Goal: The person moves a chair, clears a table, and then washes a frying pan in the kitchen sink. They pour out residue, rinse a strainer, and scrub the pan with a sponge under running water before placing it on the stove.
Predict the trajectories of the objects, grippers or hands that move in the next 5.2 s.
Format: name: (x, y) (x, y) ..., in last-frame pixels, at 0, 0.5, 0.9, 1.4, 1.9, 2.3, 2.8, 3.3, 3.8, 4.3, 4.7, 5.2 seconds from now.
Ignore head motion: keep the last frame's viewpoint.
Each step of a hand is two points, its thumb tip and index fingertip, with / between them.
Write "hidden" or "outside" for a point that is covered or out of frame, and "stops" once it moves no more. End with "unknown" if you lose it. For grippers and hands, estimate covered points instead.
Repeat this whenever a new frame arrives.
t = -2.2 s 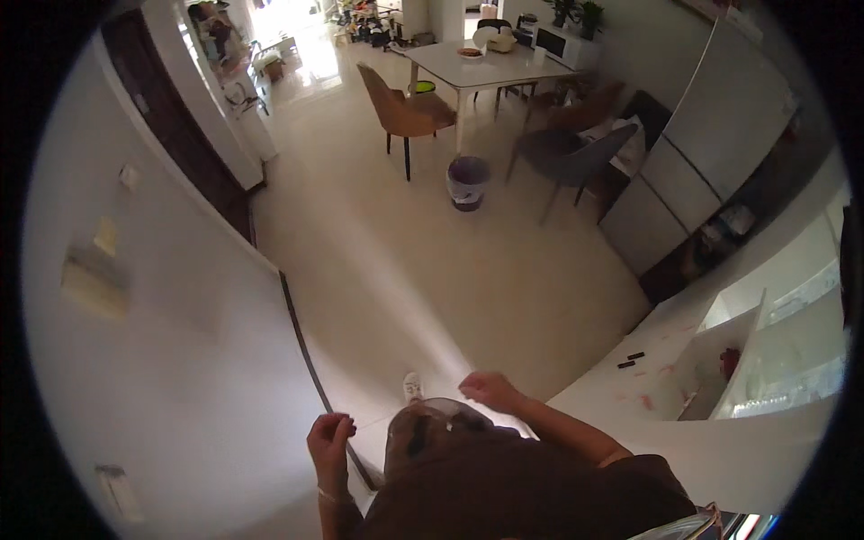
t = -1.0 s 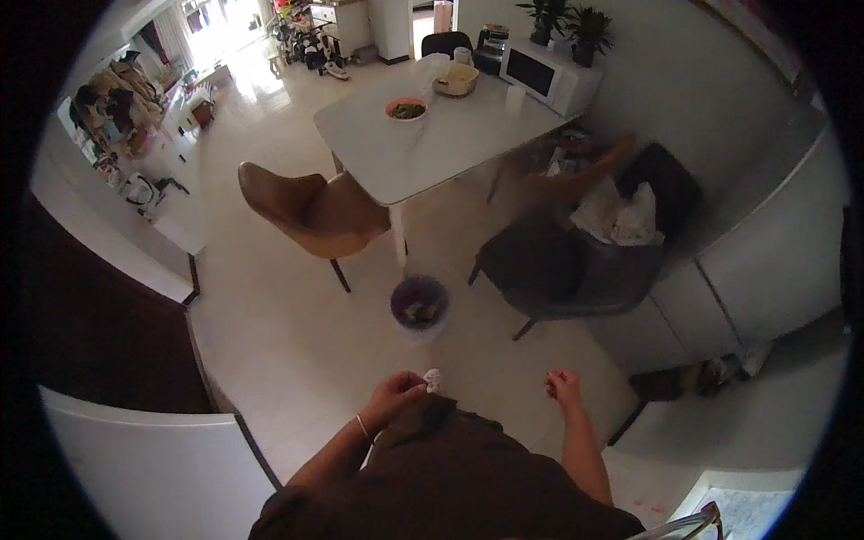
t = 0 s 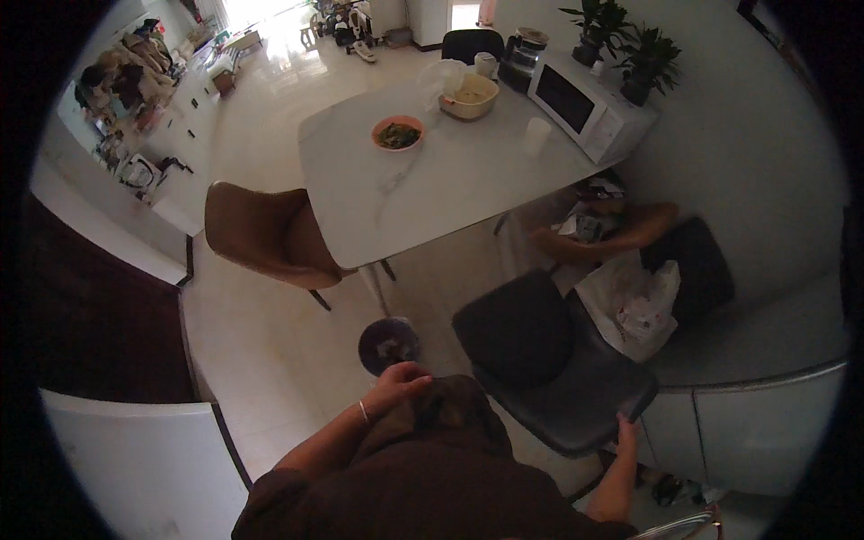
dark gray padded chair: (551, 364) (523, 405) (474, 460) outside outside outside outside hidden hidden hidden outside outside
left hand: (427, 380)/(428, 379) (436, 374)/(433, 374) (430, 441)/(436, 437) (354, 530)/(348, 531) outside outside outside outside outside outside outside outside
right hand: (617, 414)/(619, 415) (563, 484)/(567, 483) outside/(473, 539) outside outside outside outside unknown

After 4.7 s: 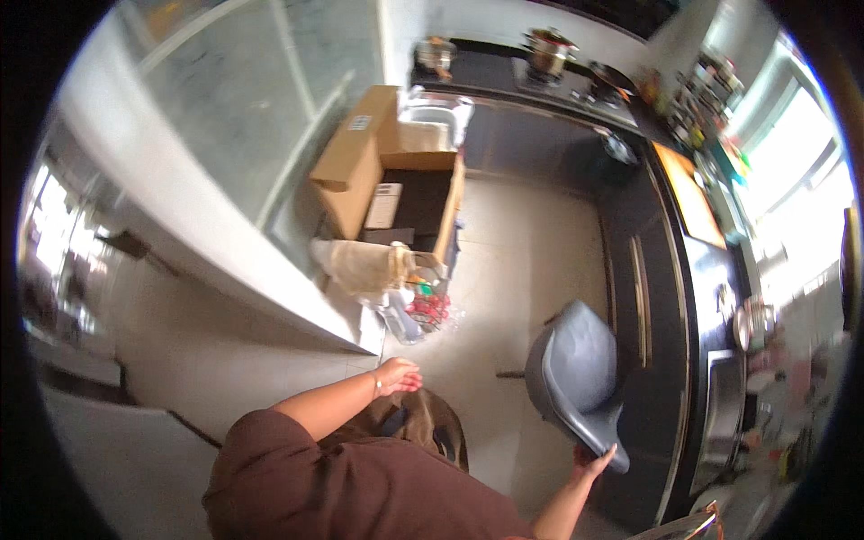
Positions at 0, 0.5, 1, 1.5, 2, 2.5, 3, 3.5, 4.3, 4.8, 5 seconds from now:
dark gray padded chair: (578, 378) (517, 388) hidden hidden hidden hidden hidden hidden hidden hidden hidden
left hand: (420, 368)/(420, 370) (289, 396)/(295, 396) (201, 313)/(210, 313) (202, 341)/(203, 343) (174, 269)/(175, 271) (162, 157)/(164, 159) (149, 142)/(149, 141) (160, 140)/(158, 142) (143, 155)/(139, 161) (143, 155)/(145, 158) (130, 142)/(129, 144)
right hand: (614, 445)/(599, 436) (392, 395)/(397, 402) (276, 319)/(284, 324) (286, 242)/(293, 245) (255, 193)/(261, 192) (239, 151)/(242, 153) (221, 124)/(223, 125) stops

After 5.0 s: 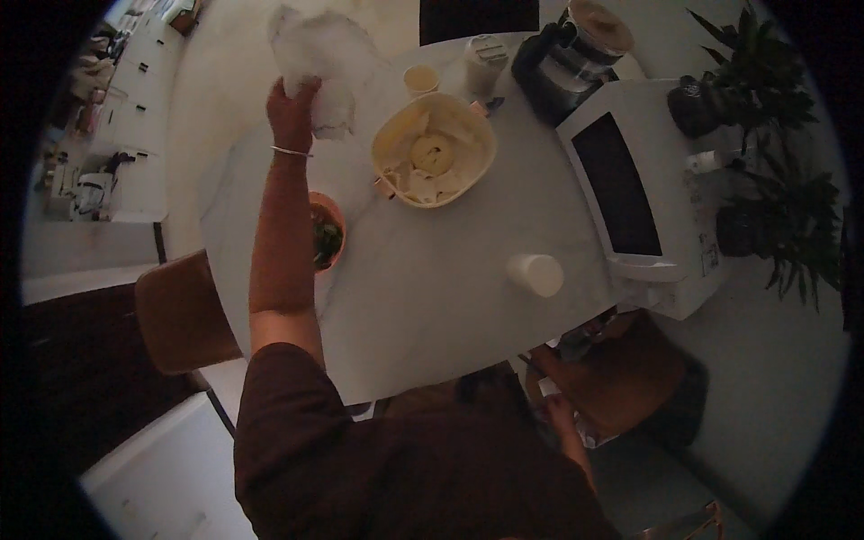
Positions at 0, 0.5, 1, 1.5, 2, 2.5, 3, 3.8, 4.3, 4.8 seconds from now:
white steamer cloth: (324, 65) (429, 145) (449, 144) (515, 173) (540, 183) (540, 183) (540, 183) hidden hidden hidden
pale yellow basket: (433, 151) (433, 151) (436, 146) (500, 176) (537, 184) (537, 184) (537, 184) hidden hidden hidden
white plastic cup: (536, 274) (536, 274) (536, 274) (536, 274) (536, 274) (464, 226) (417, 142) hidden hidden hidden
left hand: (323, 78)/(315, 76) (436, 173)/(435, 159) (443, 176)/(443, 127) (517, 198)/(487, 150) (540, 270)/(561, 227) (462, 247)/(471, 204) (427, 163)/(410, 121) (452, 409)/(455, 397) (478, 482)/(475, 478) (399, 539)/(400, 535)
right hand: (545, 399)/(543, 403) (544, 392)/(545, 396) (539, 402)/(540, 403) (534, 403)/(534, 406) (519, 425)/(518, 428) (501, 435)/(500, 437) (491, 438)/(488, 440) (348, 470)/(343, 466) (323, 481)/(322, 477) (302, 497)/(299, 493)

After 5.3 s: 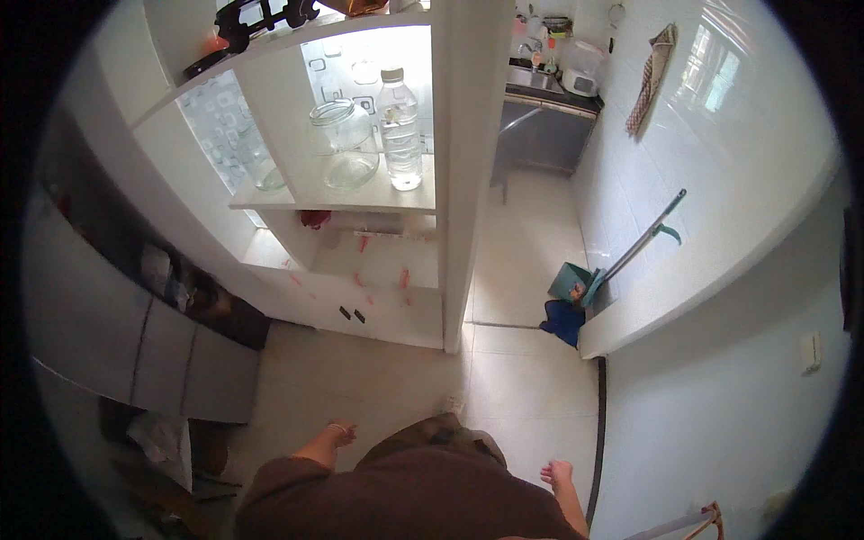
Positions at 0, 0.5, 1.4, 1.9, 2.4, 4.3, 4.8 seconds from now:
dark gray padded chair: (510, 142) (510, 142) (510, 142) (510, 142) (510, 142) (580, 207) (572, 206)
left hand: (355, 428)/(356, 431) (417, 343)/(415, 349) (498, 372)/(493, 373) (456, 401)/(452, 406) (496, 353)/(487, 357) (506, 165)/(498, 168) (468, 126)/(463, 130)
right hand: (550, 462)/(547, 464) (613, 420)/(608, 424) (785, 377)/(803, 365) (693, 349)/(696, 340) (629, 271)/(627, 268) (638, 161)/(643, 166) (588, 129)/(593, 127)

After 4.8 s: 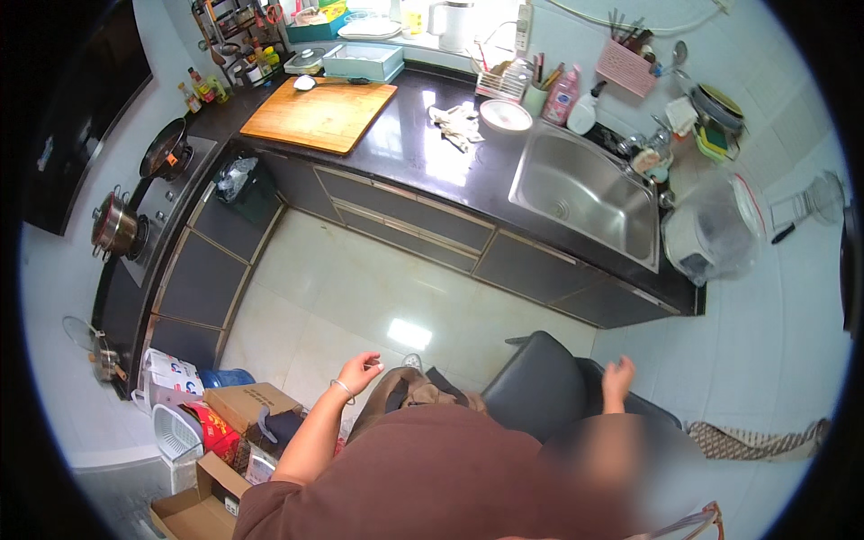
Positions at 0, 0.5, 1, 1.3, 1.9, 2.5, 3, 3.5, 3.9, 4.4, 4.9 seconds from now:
crumpled white dishrag: (456, 126) (456, 126) (451, 124) (473, 163) (453, 170) (452, 174) (448, 173) (453, 123) (472, 124) stops
left hand: (382, 368)/(378, 357) (359, 356)/(354, 352) (414, 363)/(404, 366) (425, 371)/(417, 375) (398, 386)/(389, 388) (390, 369)/(384, 371) (388, 346)/(380, 349) (332, 343)/(329, 347) (234, 265)/(235, 265) (176, 186)/(186, 189) (184, 161)/(186, 164)
right hand: (613, 366)/(623, 360) (458, 173)/(465, 156) (439, 150)/(443, 133) (481, 178)/(477, 168) (463, 185)/(455, 176) (459, 187)/(452, 179) (454, 170)/(446, 162) (424, 138)/(424, 128) (383, 152)/(382, 148) (300, 145)/(298, 144) (299, 156)/(299, 154)

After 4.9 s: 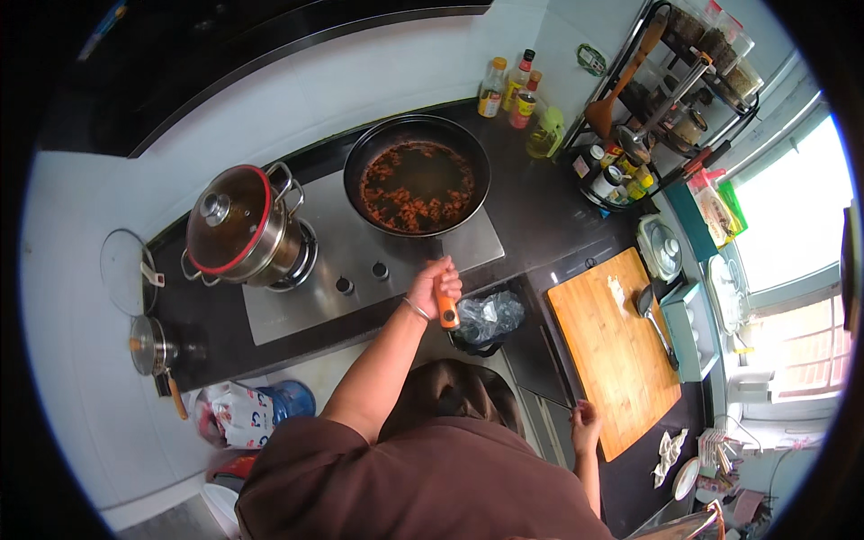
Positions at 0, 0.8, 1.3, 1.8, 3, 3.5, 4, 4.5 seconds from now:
black frying pan with orange handle: (417, 177) (505, 242) (668, 462) (678, 530) (669, 497) (661, 490) (652, 495) (652, 499)
left hand: (447, 259)/(446, 267) (459, 360)/(452, 358) (588, 513)/(585, 513) outside outside outside outside outside
right hand: (576, 408)/(577, 402) (535, 463)/(539, 460) outside outside (629, 512)/(629, 508) (620, 501)/(621, 494) (624, 501)/(626, 496) (626, 503)/(630, 497)

